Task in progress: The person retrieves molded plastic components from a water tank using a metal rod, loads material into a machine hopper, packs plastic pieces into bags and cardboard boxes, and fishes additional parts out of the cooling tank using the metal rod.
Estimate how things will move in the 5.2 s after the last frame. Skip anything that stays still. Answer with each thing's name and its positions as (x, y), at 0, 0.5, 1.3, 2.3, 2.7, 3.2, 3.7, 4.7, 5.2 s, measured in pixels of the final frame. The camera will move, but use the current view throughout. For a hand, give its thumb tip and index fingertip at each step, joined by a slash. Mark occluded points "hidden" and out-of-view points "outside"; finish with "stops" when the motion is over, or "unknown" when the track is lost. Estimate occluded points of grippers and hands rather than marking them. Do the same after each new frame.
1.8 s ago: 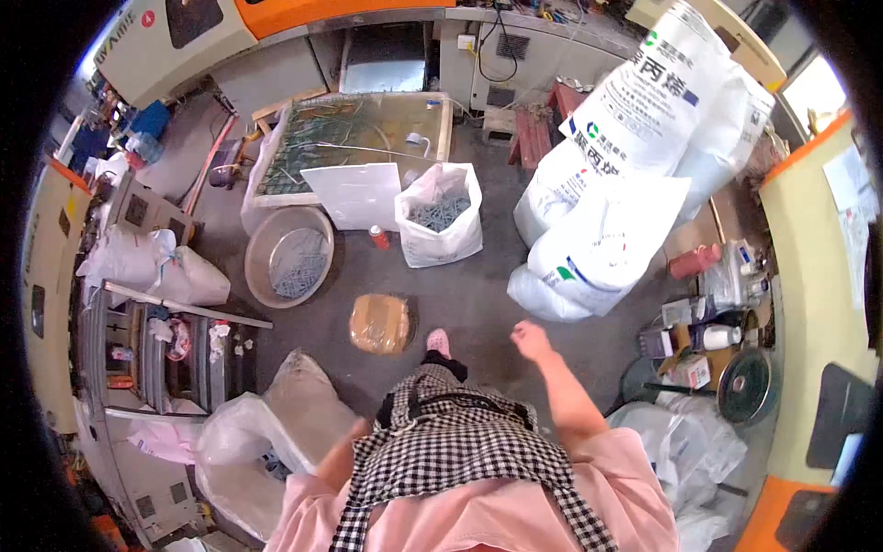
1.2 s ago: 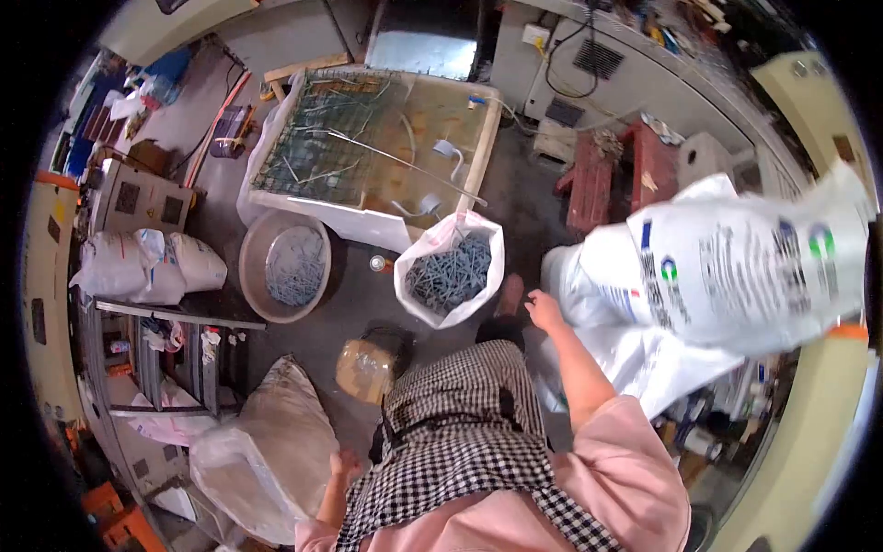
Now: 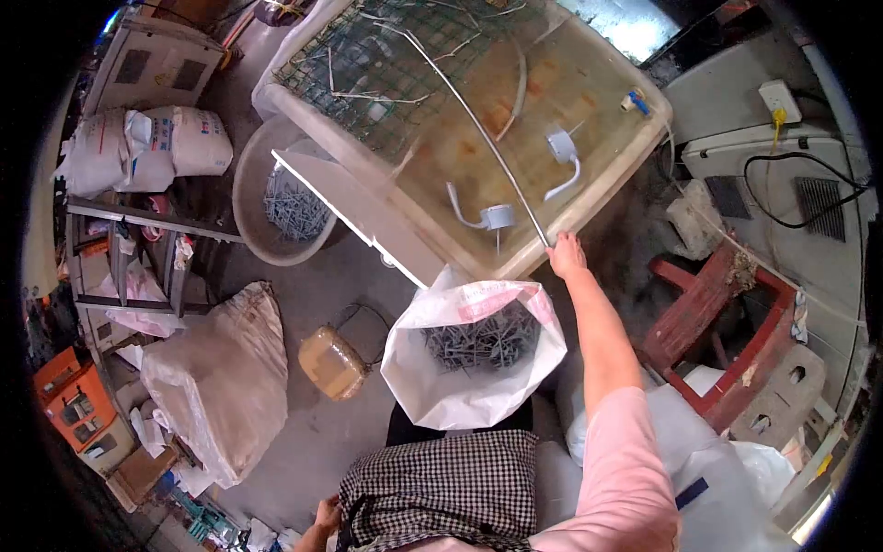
long metal rod: (479, 124) (508, 149) (639, 376) (596, 260) (510, 178) (623, 262) (643, 261) (666, 352) (599, 274)
gray molded plastic part with curved arm: (498, 217) (498, 217) (478, 253) (409, 135) (422, 108) (425, 64) (425, 64) (425, 64) hidden
gray molded plastic part with curved arm: (560, 146) (560, 146) (560, 146) (560, 146) (560, 146) (560, 146) (560, 146) (558, 168) (522, 165)
gray molded plastic part with curved arm: hidden hidden hidden (529, 109) (529, 109) (562, 130) (544, 143) (414, 188) (414, 188)
left hand: (344, 507)/(345, 500) (349, 507)/(348, 505) (360, 493)/(363, 494) (348, 484)/(353, 485) (349, 488)/(354, 488) (351, 477)/(356, 477) (360, 477)/(363, 476) (357, 478)/(361, 477) (353, 477)/(358, 475)
right hand: (549, 250)/(561, 236) (581, 256)/(589, 251) (741, 424)/(744, 405) (680, 378)/(686, 359) (574, 271)/(580, 263) (662, 400)/(670, 381) (679, 376)/(681, 362) (695, 423)/(697, 410) (658, 385)/(663, 368)

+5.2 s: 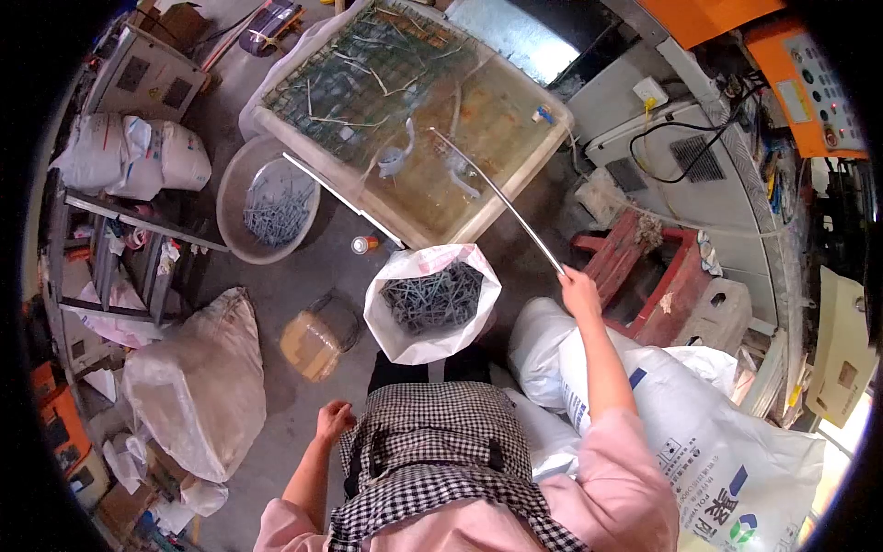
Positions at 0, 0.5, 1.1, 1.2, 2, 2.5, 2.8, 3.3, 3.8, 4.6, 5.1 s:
long metal rod: (499, 195) (506, 213) (446, 165) (447, 163) (483, 223) (461, 223) (436, 193) (472, 184) (481, 168) (438, 153) (468, 192)
gray molded plastic part with curved arm: (457, 166) (438, 157) (409, 116) (401, 119) hidden hidden hidden hidden hidden hidden hidden
gray molded plastic part with curved arm: (392, 160) (392, 160) (392, 160) (392, 160) (421, 166) (395, 167) hidden hidden hidden hidden hidden
left hand: (347, 405)/(350, 406) (355, 404)/(358, 405) (370, 406)/(372, 408) (370, 408)/(373, 410) (367, 404)/(369, 406) (368, 405)/(370, 408) (362, 406)/(363, 409) (367, 395)/(368, 398) (374, 393)/(376, 396) (385, 389)/(386, 392) (383, 391)/(387, 394)
right hand: (563, 274)/(566, 266) (565, 283)/(568, 278) (473, 212)/(475, 212) (476, 206)/(477, 208) (558, 278)/(559, 269) (507, 269)/(510, 266) (471, 237)/(472, 235) (514, 261)/(518, 258) (510, 234)/(514, 232) (459, 190)/(459, 189) (533, 257)/(534, 251)

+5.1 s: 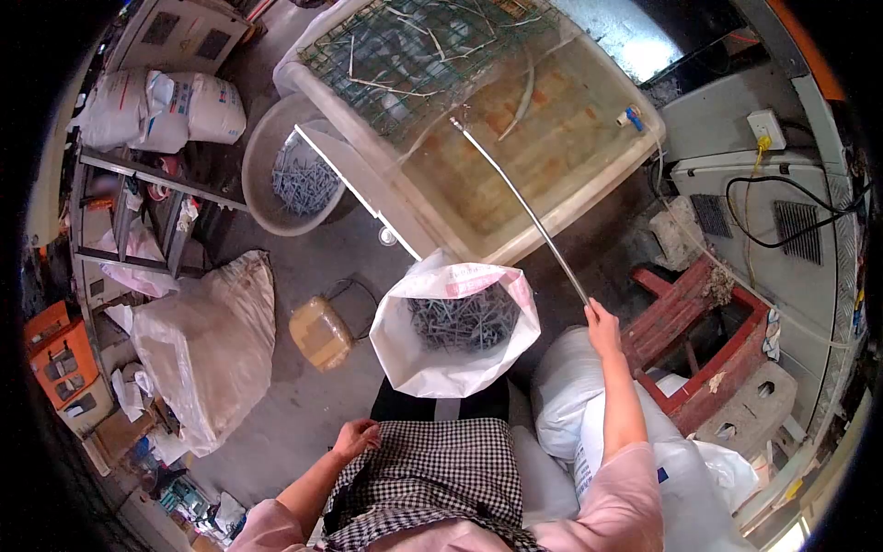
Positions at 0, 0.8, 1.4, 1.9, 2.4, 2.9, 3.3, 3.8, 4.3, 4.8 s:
long metal rod: (524, 204) (454, 173) (480, 167) (511, 181) (498, 129) (514, 135) (509, 148) (536, 205) (522, 191) (513, 225)
left hand: (375, 426)/(379, 429) (373, 430)/(376, 431) (376, 432)/(378, 432) (379, 427)/(381, 427) (376, 425)/(379, 425) (379, 420)/(382, 421) (377, 429)/(381, 428) (368, 425)/(369, 426) (360, 430)/(360, 431) (345, 417)/(347, 415)
right hand: (588, 307)/(591, 298) (498, 236)/(499, 230) (515, 232)/(517, 229) (540, 268)/(543, 263) (517, 178)/(516, 179) (535, 203)/(537, 198) (549, 227)/(552, 221) (570, 349)/(577, 335) (527, 290)/(546, 276) (512, 409)/(518, 401)

